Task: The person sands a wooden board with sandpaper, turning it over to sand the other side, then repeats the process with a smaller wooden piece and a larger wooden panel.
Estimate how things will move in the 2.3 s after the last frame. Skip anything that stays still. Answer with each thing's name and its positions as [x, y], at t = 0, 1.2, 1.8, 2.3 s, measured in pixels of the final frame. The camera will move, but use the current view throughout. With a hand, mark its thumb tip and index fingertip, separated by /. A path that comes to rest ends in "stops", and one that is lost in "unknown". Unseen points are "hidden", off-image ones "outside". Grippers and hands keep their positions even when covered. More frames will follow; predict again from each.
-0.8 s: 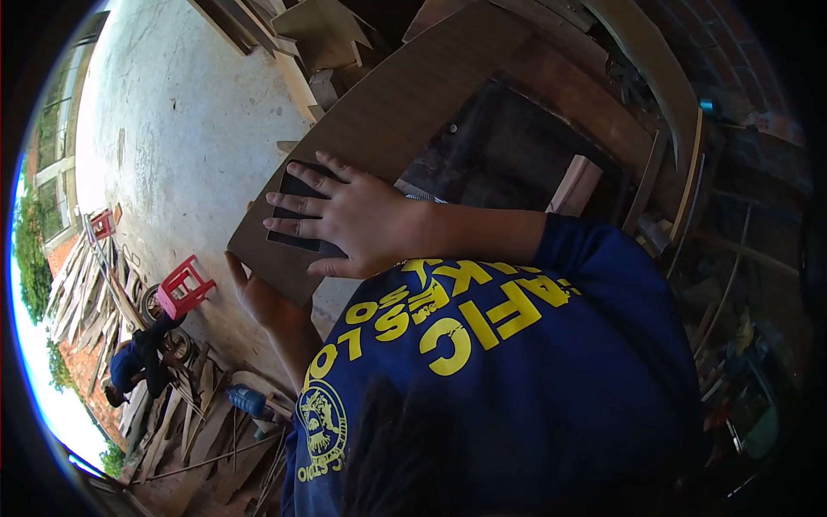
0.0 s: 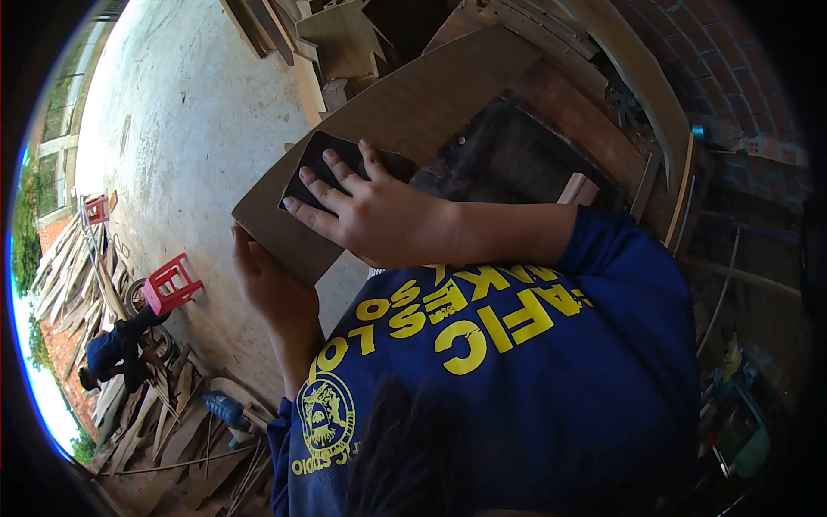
black sandpaper sheet: [339, 174] [327, 188] [362, 186] [346, 192]
long curved wooden board: [385, 127] [432, 98] [394, 154] [396, 149]
left hand: [245, 231]/[249, 205] [417, 341]/[446, 302] [296, 245]/[297, 213] [296, 241]/[297, 211]
right hand: [343, 238]/[293, 203] [369, 246]/[313, 216] [368, 241]/[335, 210] [347, 236]/[317, 200]

